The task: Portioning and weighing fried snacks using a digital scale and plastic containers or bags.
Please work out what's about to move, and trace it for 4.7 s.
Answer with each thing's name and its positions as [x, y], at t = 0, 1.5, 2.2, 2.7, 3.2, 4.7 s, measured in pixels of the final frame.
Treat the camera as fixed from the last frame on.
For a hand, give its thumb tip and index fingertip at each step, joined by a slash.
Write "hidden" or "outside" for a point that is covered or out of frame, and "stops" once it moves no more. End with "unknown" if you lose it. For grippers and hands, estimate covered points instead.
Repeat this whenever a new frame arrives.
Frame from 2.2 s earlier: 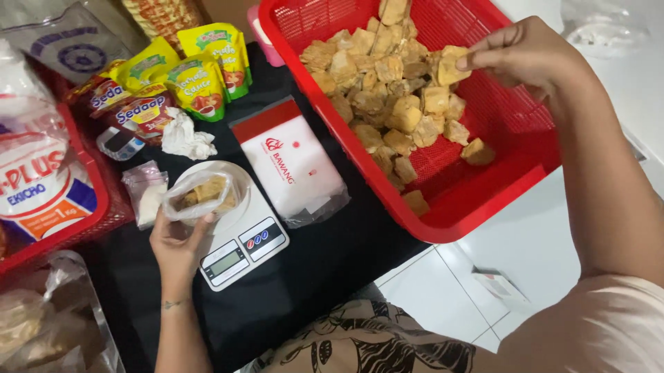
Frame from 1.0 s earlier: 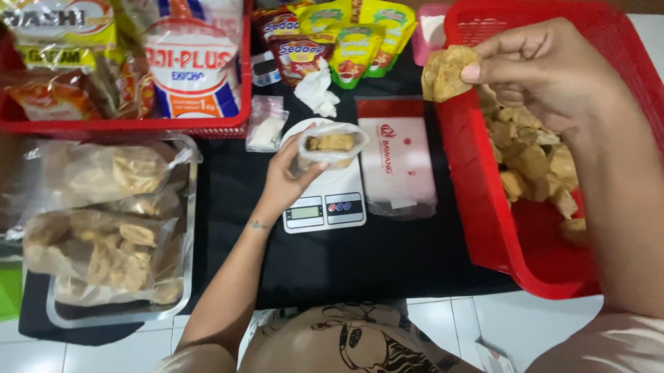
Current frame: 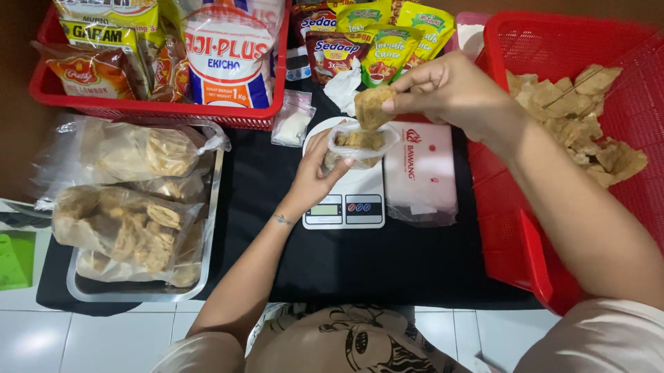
rounded fried tofu piece: [375, 107] [352, 144] [349, 144] [344, 139] [343, 145] hidden
left hand: [351, 159]/[344, 125] [348, 162]/[340, 122] [358, 167]/[335, 119] [355, 164]/[334, 119] [361, 170]/[342, 126] [353, 169]/[337, 134]
right hand: [381, 105]/[380, 105] [350, 138]/[353, 136] [346, 135]/[342, 129] [357, 121]/[348, 128] [372, 134]/[351, 135] outside

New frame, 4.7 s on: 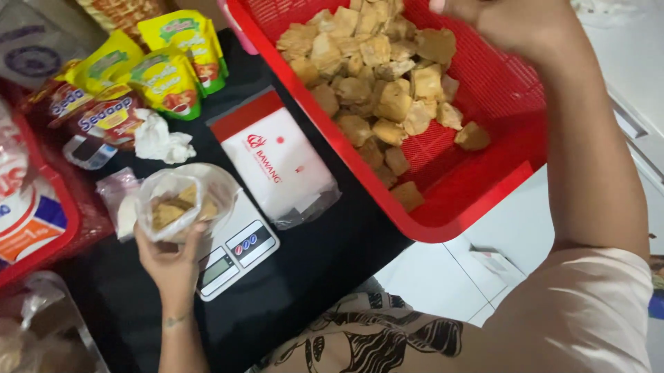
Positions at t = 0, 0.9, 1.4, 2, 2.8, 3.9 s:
rough golden fried tofu piece: [448, 115] hidden hidden hidden [453, 92] [154, 151]
right hand: [439, 8]/outside [431, 137]/[464, 108] [450, 113]/[468, 106] [446, 130]/[463, 105] [454, 95]/[462, 87] [220, 121]/[196, 101]

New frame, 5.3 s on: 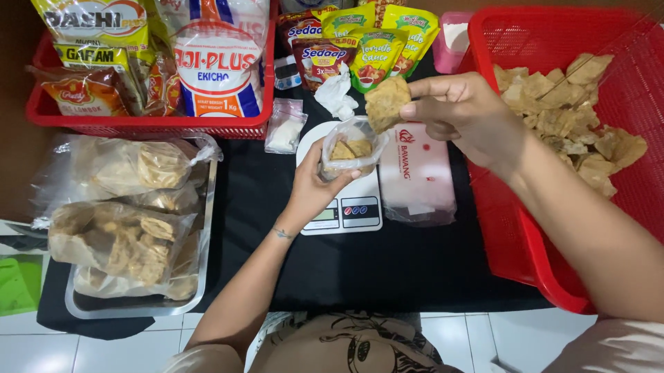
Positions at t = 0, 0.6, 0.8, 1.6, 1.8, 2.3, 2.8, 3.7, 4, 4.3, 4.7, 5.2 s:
rough golden fried tofu piece: [387, 104] [359, 137] [356, 142] [348, 148] [350, 146] [351, 151] [353, 149] hidden hidden hidden hidden hidden
left hand: [357, 172]/[339, 137] [362, 175]/[340, 135] [362, 174]/[341, 136] [361, 174]/[340, 135] [362, 173]/[341, 135] [358, 174]/[344, 135] [333, 173]/[323, 138] [320, 154]/[319, 123] [319, 147]/[327, 119] [324, 137]/[324, 119] [337, 149]/[336, 138] [323, 145]/[328, 121]
right hand: [403, 114]/[394, 104] [379, 149]/[368, 123] [372, 150]/[364, 126] [359, 155]/[363, 134] [361, 152]/[367, 130] [366, 138]/[362, 129] [379, 131]/[377, 111] [387, 149]/[383, 120] [387, 138]/[386, 114] [388, 130]/[389, 111] [379, 140]/[377, 113] [377, 127]/[383, 121]

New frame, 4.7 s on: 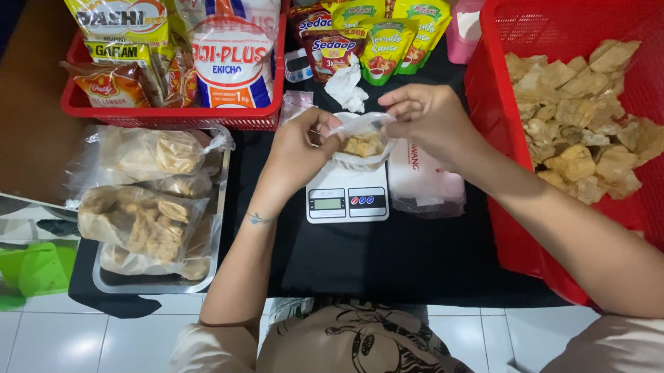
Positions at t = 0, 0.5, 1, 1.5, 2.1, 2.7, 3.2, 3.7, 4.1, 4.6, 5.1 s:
clear plastic bag of fried snacks: [360, 141] [357, 139] [352, 136] [349, 140] [337, 145] [345, 131] [343, 137] [337, 131] [339, 131] stops
square fried tofu piece: hidden hidden hidden hidden hidden hidden [615, 165] [615, 165] [615, 165] [610, 159] [627, 125]
left hand: [341, 139]/[340, 128] [327, 135]/[331, 111] [354, 157]/[318, 91] [364, 169]/[347, 122] [360, 172]/[329, 109] [358, 166]/[333, 123] [359, 166]/[331, 119] [354, 161]/[330, 115] [355, 161]/[328, 114] [355, 159]/[328, 113] [354, 157]/[337, 125]
right hand: [383, 130]/[381, 103] [379, 116]/[384, 110] [386, 110]/[363, 108] [364, 126]/[344, 122] [332, 143]/[330, 136] [501, 74]/[495, 60] outside/[663, 118] [636, 191]/[644, 196] [610, 172]/[613, 195] [616, 172]/[624, 169] [656, 128]/[655, 128]

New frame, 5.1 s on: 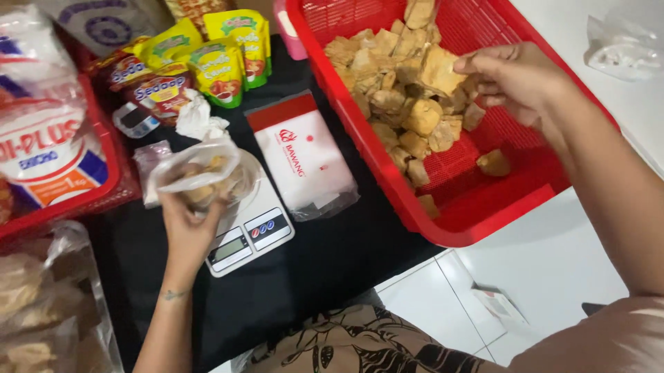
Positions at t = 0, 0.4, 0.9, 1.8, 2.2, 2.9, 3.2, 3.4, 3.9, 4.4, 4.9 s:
square fried tofu piece: [441, 70] [369, 49] [283, 61] [172, 122] [170, 146] [171, 165] [177, 171] [183, 174] [197, 174] [178, 175] [184, 176]
left hand: [224, 192]/[189, 169] [209, 188]/[172, 161] [203, 190]/[168, 160] [201, 192]/[174, 165] [201, 191]/[170, 163] [194, 192]/[164, 160] [201, 193]/[168, 159] [206, 197]/[162, 157] [219, 201]/[167, 156] [213, 195]/[148, 161] [207, 192]/[160, 165]
right hand: [459, 66]/[458, 66] [384, 42]/[399, 47] [296, 51]/[297, 49] [169, 122]/[172, 106] [173, 143]/[171, 131] [174, 160]/[181, 153] [179, 167]/[183, 155] [197, 168]/[201, 164] [206, 169]/[225, 163] [189, 169]/[203, 163] [194, 168]/[198, 164]

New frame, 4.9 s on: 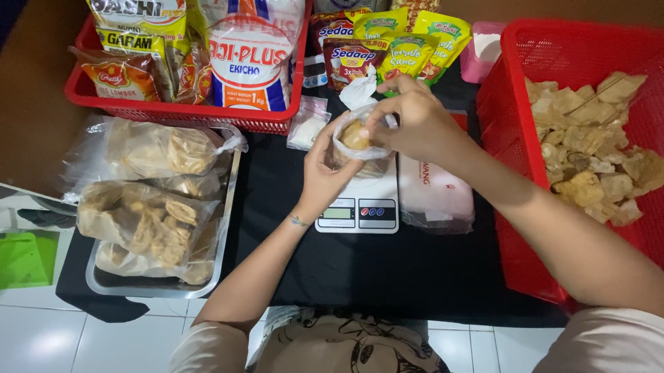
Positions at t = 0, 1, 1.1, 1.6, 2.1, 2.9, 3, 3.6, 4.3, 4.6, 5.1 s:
square fried tofu piece: [356, 135] [363, 145] [365, 145] [362, 136] [357, 137] [354, 138] [355, 138] [358, 138] stops
pale fried tofu piece: hidden hidden hidden hidden hidden hidden hidden [617, 140] [600, 135] [593, 133] [582, 129]
left hand: [368, 156]/[347, 117] [377, 166]/[358, 126] [379, 170]/[354, 123] [384, 175]/[348, 119] [376, 169]/[348, 125] [372, 171]/[348, 130] [371, 171]/[347, 130] [371, 169]/[346, 130] [371, 170]/[347, 130] [373, 171]/[349, 130] [377, 170]/[353, 127]
right hand: [372, 132]/[374, 130] [379, 129]/[365, 141] [377, 136]/[361, 146] [366, 121]/[347, 127] [388, 130]/[382, 97] [503, 103]/[502, 76] [577, 97]/[572, 77] [637, 177]/[633, 165] [551, 163]/[579, 167] [560, 158]/[578, 147] [591, 137]/[596, 136]

